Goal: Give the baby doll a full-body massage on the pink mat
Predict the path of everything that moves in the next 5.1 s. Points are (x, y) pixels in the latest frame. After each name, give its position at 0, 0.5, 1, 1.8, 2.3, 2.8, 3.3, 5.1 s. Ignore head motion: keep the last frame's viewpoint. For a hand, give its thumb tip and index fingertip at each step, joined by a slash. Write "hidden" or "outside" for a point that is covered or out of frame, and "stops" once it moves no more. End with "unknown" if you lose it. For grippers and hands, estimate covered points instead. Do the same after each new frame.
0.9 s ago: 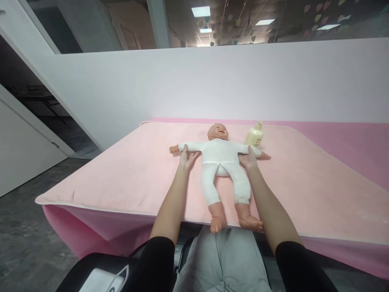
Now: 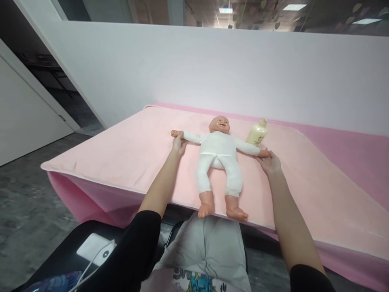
right hand: (270, 151)/(266, 149) (270, 151)/(267, 149) (262, 150)/(265, 147) (258, 149)/(264, 145) stops

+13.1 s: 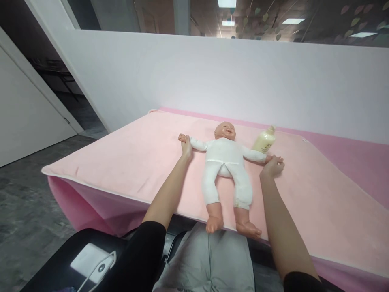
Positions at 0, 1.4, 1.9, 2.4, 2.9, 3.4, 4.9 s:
left hand: (187, 134)/(188, 135) (207, 145)/(201, 140) (200, 140)/(198, 139) (182, 138)/(177, 135) (186, 137)/(180, 134) (184, 137)/(180, 134) (180, 138)/(181, 136)
right hand: (275, 157)/(278, 156) (246, 155)/(247, 153) (251, 152)/(248, 151) (270, 154)/(279, 154) (274, 156)/(277, 157) (272, 156)/(272, 157) (273, 159)/(272, 156)

